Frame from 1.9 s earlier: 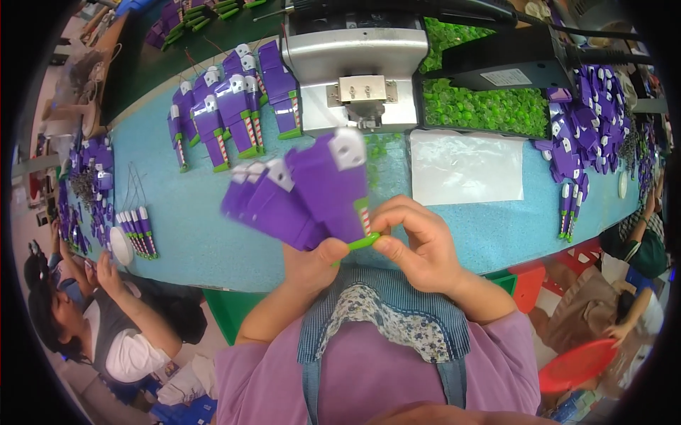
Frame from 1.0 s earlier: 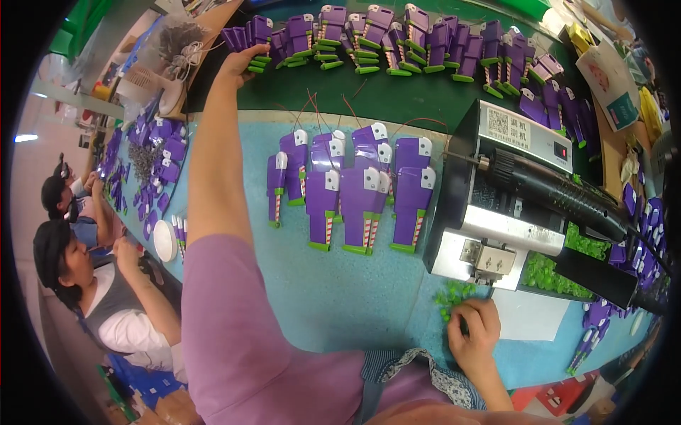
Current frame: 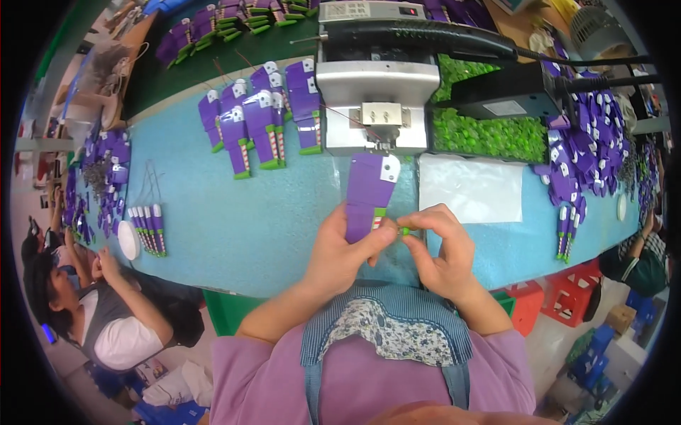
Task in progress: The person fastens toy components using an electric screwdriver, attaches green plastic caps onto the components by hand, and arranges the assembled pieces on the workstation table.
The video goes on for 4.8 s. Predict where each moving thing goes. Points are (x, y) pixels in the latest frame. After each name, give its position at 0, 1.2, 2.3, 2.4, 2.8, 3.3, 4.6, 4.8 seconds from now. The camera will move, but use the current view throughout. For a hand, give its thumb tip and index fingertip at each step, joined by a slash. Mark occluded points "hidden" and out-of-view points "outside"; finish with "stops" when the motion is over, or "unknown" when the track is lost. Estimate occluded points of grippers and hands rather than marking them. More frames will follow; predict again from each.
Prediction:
purple toy wing: (369, 194) (384, 204) (212, 143) (218, 140) (298, 193) (354, 192) (343, 220) (332, 217)
purple toy wing: (235, 136) (235, 136) (238, 135) (237, 135) (345, 192) (393, 204) (388, 213) (374, 213)
small green plastic cap: (404, 231) (447, 229) hidden hidden hidden hidden hidden hidden
small green plastic cap: hidden hidden hidden hidden (403, 226) (412, 238) (424, 246) (406, 249)
left hand: (379, 222)/(373, 208) (408, 238)/(406, 213) (247, 158)/(229, 166) (248, 161)/(231, 164) (355, 220)/(345, 199) (401, 235)/(397, 217) (404, 249)/(404, 229) (388, 252)/(383, 226)
right hand: (405, 238)/(414, 218) (443, 237)/(448, 224) (419, 176)/(415, 164) (417, 178)/(414, 166) (405, 231)/(405, 212) (413, 245)/(420, 230) (423, 253)/(429, 241) (406, 255)/(414, 245)

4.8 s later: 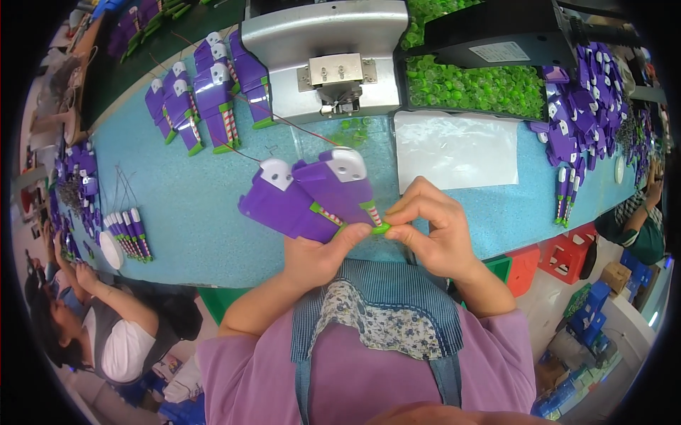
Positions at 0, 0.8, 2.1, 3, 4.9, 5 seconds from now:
purple toy wing: (285, 205) (162, 125) (260, 193) (215, 203) (251, 173) (250, 173)
purple toy wing: (340, 189) (179, 125) (297, 195) (232, 202) (277, 179) (277, 179)
purple toy wing: (217, 106) (224, 110) (357, 173) (278, 191) (305, 191) (305, 191)
purple toy wing: hidden hidden (214, 113) (214, 113) (374, 170) (374, 170)
small green plastic cap: hidden hidden (445, 152) (344, 218) hidden hidden
left hand: (364, 232)/(355, 201) (235, 140)/(218, 134) (364, 220)/(363, 195) (322, 218)/(314, 192) (351, 215)/(345, 177) (350, 215)/(346, 176)
right hand: (386, 233)/(393, 221) (386, 165)/(382, 154) (446, 161)/(452, 152) (370, 211)/(374, 202) (452, 157)/(457, 148) (451, 155)/(456, 147)

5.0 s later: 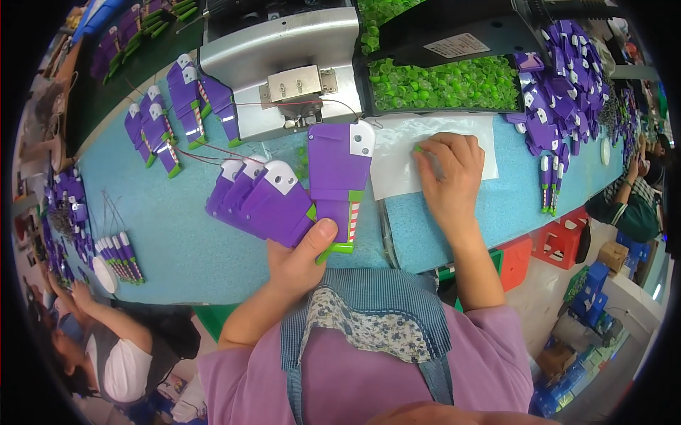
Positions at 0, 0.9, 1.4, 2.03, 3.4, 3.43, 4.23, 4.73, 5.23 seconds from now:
purple toy wing: (225, 193) (209, 239) (111, 208) (141, 205) (209, 201) (207, 203) (195, 223) (200, 286) (112, 207)
purple toy wing: (246, 198) (230, 243) (119, 203) (152, 202) (224, 203) (223, 204) (212, 222) (218, 280) (117, 205)
purple toy wing: (278, 206) (265, 247) (129, 196) (163, 199) (240, 205) (239, 206) (228, 221) (237, 280) (123, 204)
purple toy wing: (339, 181) (304, 201) (133, 186) (162, 199) (259, 208) (258, 209) (250, 224) (258, 279) (114, 204)
purple toy wing: (160, 136) (160, 136) (160, 136) (213, 167) (325, 181) (324, 180) (319, 168) (309, 191) (172, 169)
small green plastic cap: (417, 150) (359, 231) hidden hidden hidden hidden hidden hidden hidden
small green plastic cap: hidden hidden hidden hidden (415, 162) (411, 171) (367, 228) (351, 235) (192, 233)
left hand: (324, 226)/(318, 188) (335, 235)/(330, 217) (166, 186)/(162, 179) (224, 211)/(213, 173) (329, 237)/(312, 188) (329, 236)/(311, 187) (328, 227)/(313, 193) (328, 240)/(319, 220) (160, 215)/(161, 177)
right hand: (425, 156)/(429, 147) (357, 238)/(360, 222) (338, 161)/(333, 151) (362, 202)/(349, 184) (418, 164)/(422, 154) (412, 175)/(417, 164) (362, 243)/(364, 224) (349, 246)/(351, 233) (341, 165)/(338, 154)

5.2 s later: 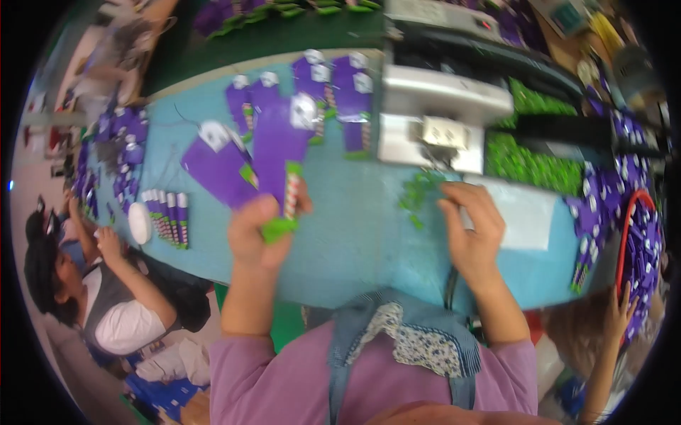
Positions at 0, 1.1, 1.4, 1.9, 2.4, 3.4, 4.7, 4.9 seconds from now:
purple toy wing: (282, 154) (185, 44) stops
purple toy wing: (239, 105) (239, 105) (238, 105) (426, 211) (445, 215) (427, 235) (251, 145) (362, 208)
purple toy wing: (266, 93) (266, 93) (266, 93) (266, 93) (266, 93) (266, 93) (278, 133) (399, 207)
small green plastic cap: hidden hidden hidden (444, 255) (477, 244) (467, 268) hidden hidden
small green plastic cap: hidden hidden hidden hidden hidden hidden (452, 223) (449, 248)
left hand: (265, 196)/(273, 158) (205, 51)/(186, 53) (253, 116)/(229, 115) (425, 246)/(416, 216) (434, 250)/(435, 224) (443, 272)/(446, 244) (308, 160)/(301, 145) (402, 241)/(400, 221)
right hand: (443, 207)/(445, 197) (448, 209)/(449, 200) (453, 219)/(450, 205) (442, 260)/(453, 243) (469, 252)/(481, 240) (462, 274)/(468, 261) (450, 229)/(450, 214) (448, 254)/(452, 232)

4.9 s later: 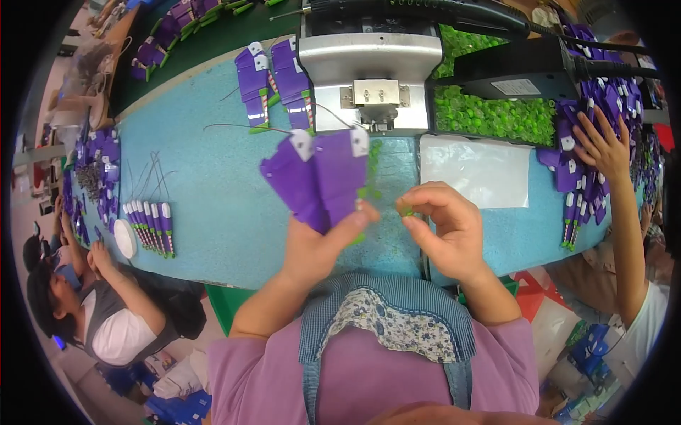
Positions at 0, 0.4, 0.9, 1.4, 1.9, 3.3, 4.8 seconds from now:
purple toy wing: (297, 181) (333, 179) (332, 193) (318, 192) (315, 219) (298, 184) (279, 198)
purple toy wing: (343, 176) (377, 188) (392, 191) (388, 175) (380, 204) (317, 187) (320, 209)
purple toy wing: (254, 90) (254, 90) (254, 90) (254, 90) (254, 90) (363, 189) (378, 191)
small green plastic cap: (408, 214) (402, 229) (446, 204) (465, 171) (431, 226) hidden hidden
small green plastic cap: hidden hidden hidden hidden hidden (402, 221) (420, 234)
left hand: (354, 212)/(351, 192) (395, 223)/(388, 205) (400, 225)/(396, 206) (385, 226)/(388, 199) (405, 232)/(407, 217) (372, 221)/(364, 193) (395, 231)/(390, 208)
right hand: (410, 220)/(407, 195) (410, 236)/(412, 207) (439, 217)/(448, 204) (466, 179)/(474, 171) (428, 235)/(434, 222) (402, 229)/(408, 212) (415, 242)/(421, 231)

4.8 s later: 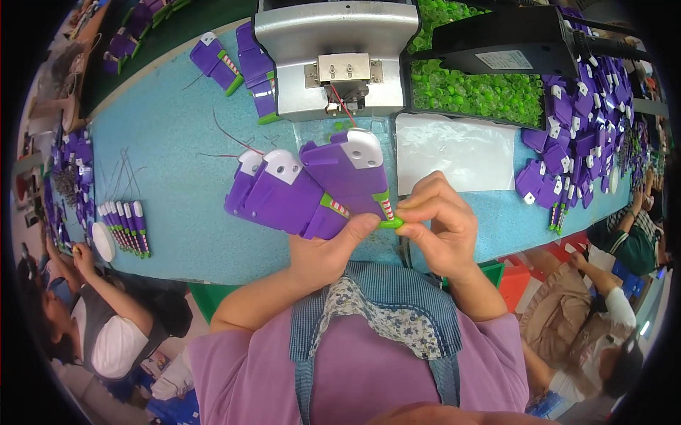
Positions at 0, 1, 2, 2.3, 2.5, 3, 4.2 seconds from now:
purple toy wing: (247, 188) (139, 89) (260, 153) (253, 161) (253, 189) (240, 239) (169, 153)
purple toy wing: (287, 199) (153, 89) (282, 165) (274, 170) (282, 195) (271, 240) (180, 154)
purple toy wing: (349, 176) (166, 90) (318, 182) (311, 182) (319, 205) (306, 247) (187, 156)
purple toy wing: (216, 62) (203, 73) (384, 170) (369, 155) (356, 164) (353, 191) (197, 156)
purple toy wing: (259, 82) (259, 82) (259, 82) (259, 82) (259, 82) (259, 82) (242, 134)
small green plastic cap: hidden hidden (446, 157) (442, 151) (430, 191) (396, 219) hidden
left hand: (371, 219)/(364, 194) (209, 91)/(201, 86) (360, 209)/(356, 184) (364, 211)/(359, 183) (373, 204)/(369, 189) (371, 226)/(367, 204) (260, 175)/(253, 141)
right hand: (394, 230)/(399, 219) (363, 161)/(358, 149) (449, 166)/(456, 157) (446, 160)/(452, 151) (426, 197)/(433, 181) (387, 233)/(395, 215) (391, 183)/(384, 168)

